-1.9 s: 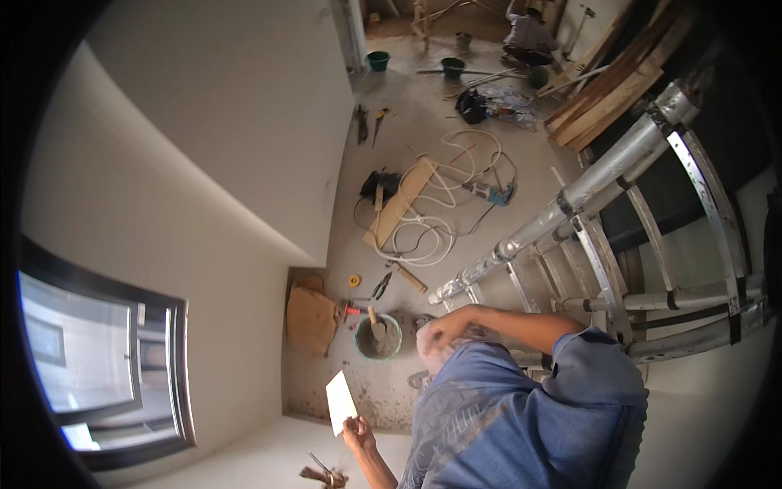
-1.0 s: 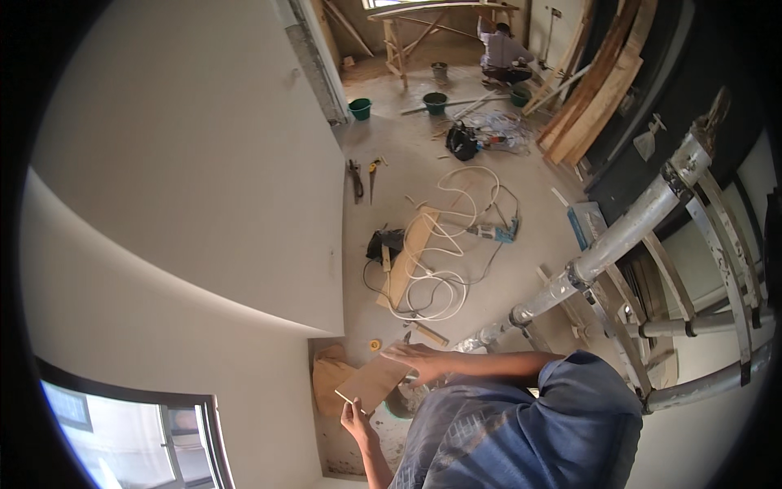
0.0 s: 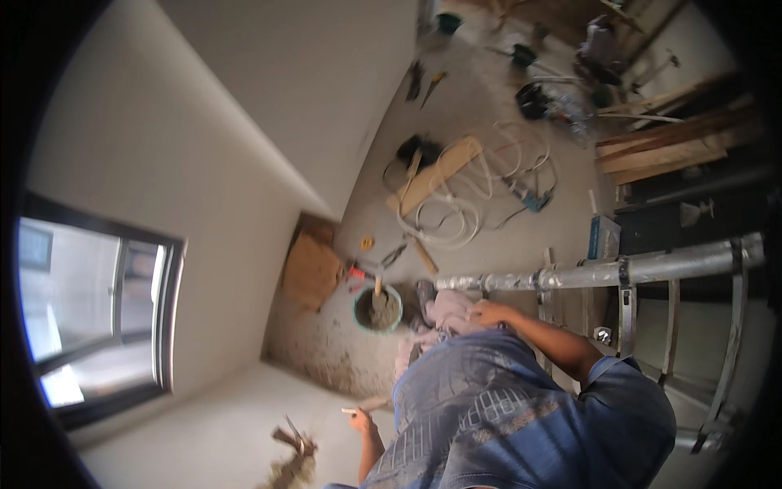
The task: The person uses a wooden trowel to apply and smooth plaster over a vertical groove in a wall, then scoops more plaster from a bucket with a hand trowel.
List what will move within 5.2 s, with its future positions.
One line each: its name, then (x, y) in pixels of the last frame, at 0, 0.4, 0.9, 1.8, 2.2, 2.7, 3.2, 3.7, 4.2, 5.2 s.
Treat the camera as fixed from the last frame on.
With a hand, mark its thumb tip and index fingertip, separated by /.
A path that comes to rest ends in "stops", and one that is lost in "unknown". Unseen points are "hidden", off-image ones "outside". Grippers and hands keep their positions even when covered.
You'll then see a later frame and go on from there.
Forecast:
small thin wooden float: (371, 405) (334, 308) (392, 181) (404, 113) (425, 67) (445, 26) (475, 4) outside outside outside
left hand: (356, 406)/(360, 408) (330, 322)/(325, 321) (367, 202)/(365, 202) (392, 102)/(387, 106) (419, 58)/(415, 61) (445, 13)/(443, 13) outside outside outside outside
right hand: (467, 322)/(469, 314) (449, 291)/(445, 280) (469, 253)/(467, 253) (545, 74)/(527, 76) (510, 64)/(512, 65) (519, 97)/(521, 106) (520, 16)/(520, 23) (508, 6)/(507, 9) outside outside

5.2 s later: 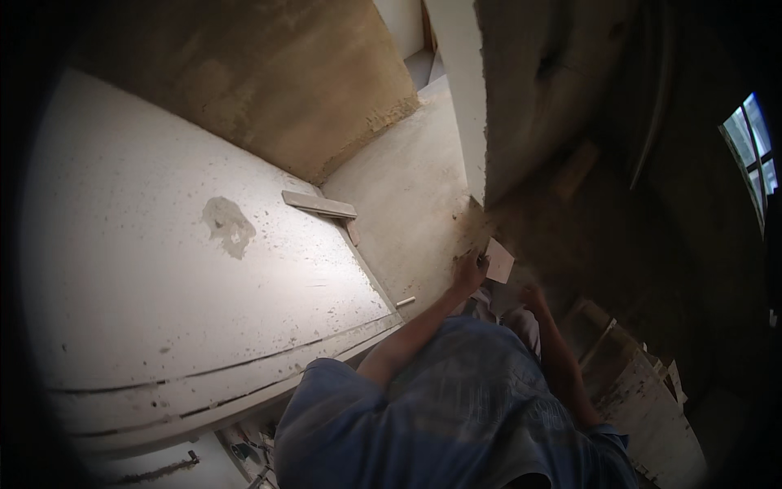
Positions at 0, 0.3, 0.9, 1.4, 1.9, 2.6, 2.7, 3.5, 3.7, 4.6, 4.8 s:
small thin wooden float: (497, 260) (483, 244) (511, 199) (532, 197) (508, 185) (643, 246) (645, 307) (643, 332) hidden hidden hidden
large wooden trowel with block handle: (577, 169) (577, 169) (577, 169) (564, 164) (603, 181) (486, 375) (449, 390) (383, 416) (365, 446) (310, 437) (296, 448)
left hand: (485, 256)/(476, 254) (478, 235)/(468, 236) (478, 223)/(474, 233) (496, 222)/(493, 228) (481, 194)/(476, 205) (617, 233)/(611, 241) (619, 297)/(610, 305) (530, 348)/(524, 343) (523, 385)/(520, 378) (401, 485)/(403, 482) outside
right hand: (520, 286)/(519, 287) (554, 250)/(550, 261) (550, 205)/(551, 207) (548, 170)/(556, 174) (607, 187)/(595, 185) (486, 373)/(478, 385) (461, 398)/(449, 404) (381, 413)/(370, 403) (362, 438)/(351, 427) (315, 431)/(317, 424) (302, 441)/(302, 432)

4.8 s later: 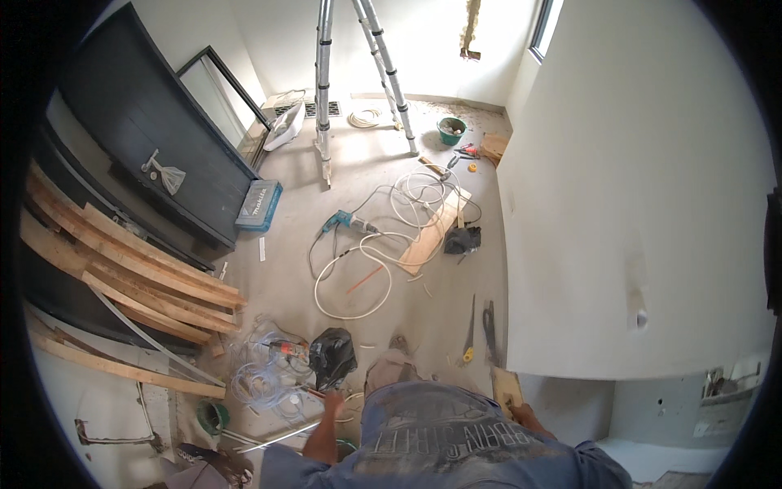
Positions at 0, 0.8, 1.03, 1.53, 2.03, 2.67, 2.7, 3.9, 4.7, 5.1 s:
large wooden trowel with block handle: (507, 394) (496, 195) (496, 153) (490, 133) (496, 132) (479, 73) (479, 67) outside outside outside
left hand: (342, 397)/(338, 396) (388, 274)/(383, 280) (390, 278)/(389, 285) (378, 146)/(377, 148) (402, 127)/(398, 134) (413, 40)/(410, 43) (413, 34)/(411, 37) outside stops
right hand: (509, 408)/(515, 410) (500, 186)/(509, 196) (498, 154)/(503, 163) (489, 134)/(497, 142) (500, 134)/(505, 144) (481, 76)/(485, 81) (481, 68)/(485, 73) outside outside outside

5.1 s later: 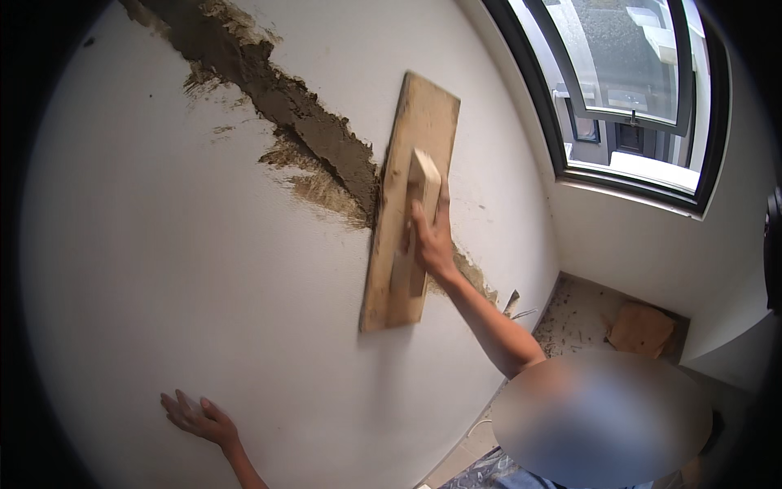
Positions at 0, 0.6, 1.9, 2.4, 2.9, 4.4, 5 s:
large wooden trowel with block handle: (411, 205) (415, 223) (425, 229) (407, 206) (407, 198) (375, 140) (440, 153)
right hand: (415, 207)/(441, 179) (417, 234)/(445, 202) (427, 238)/(449, 212) (406, 219)/(431, 184) (406, 207)/(434, 173) (373, 136)/(397, 102) (450, 174)/(471, 131)

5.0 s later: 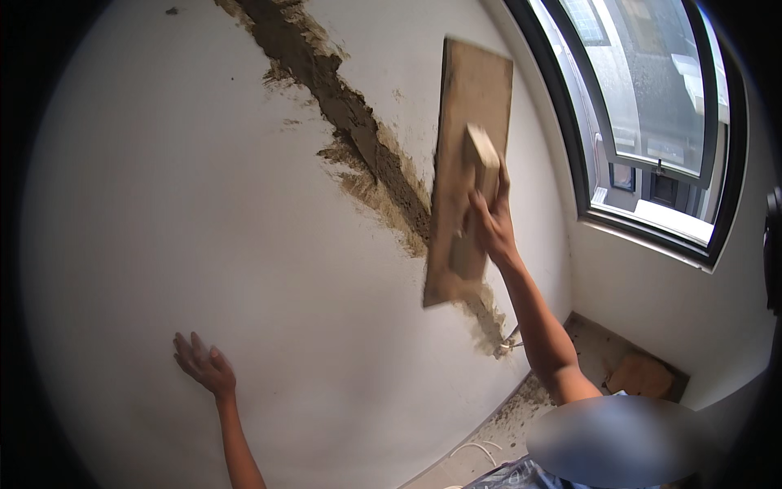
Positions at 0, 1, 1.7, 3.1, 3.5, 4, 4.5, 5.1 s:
large wooden trowel with block handle: (468, 175) (409, 252) (430, 239) (379, 122) (372, 111) (368, 101) (355, 84) (368, 92)
right hand: (474, 194)/(498, 160) (425, 287)/(438, 249) (444, 267)/(457, 234) (381, 100)/(400, 84) (372, 84)/(392, 68) (363, 68)/(386, 48) (349, 48)/(376, 29) (362, 62)/(387, 37)

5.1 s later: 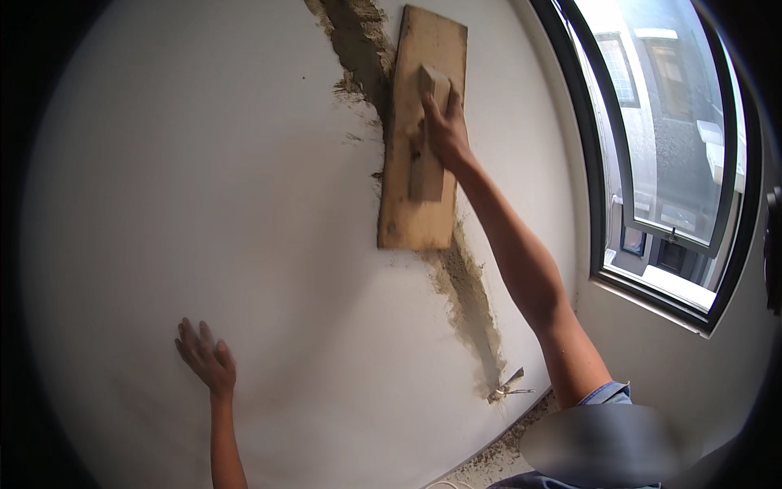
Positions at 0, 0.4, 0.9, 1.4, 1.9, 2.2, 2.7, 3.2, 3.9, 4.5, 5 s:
large wooden trowel with block handle: (423, 130) (408, 113) (471, 262) (416, 141) (485, 297) (437, 209) (476, 338) (491, 258) (481, 374) (492, 340) (490, 331)
right hand: (425, 100)/(449, 81) (408, 71)/(434, 57) (472, 264)/(487, 245) (417, 104)/(439, 90) (487, 312)/(495, 302) (449, 219)/(459, 207) (479, 366)/(489, 354) (505, 239)/(513, 229) (488, 370)/(497, 368) (501, 337)/(511, 335) (497, 336)/(506, 331)

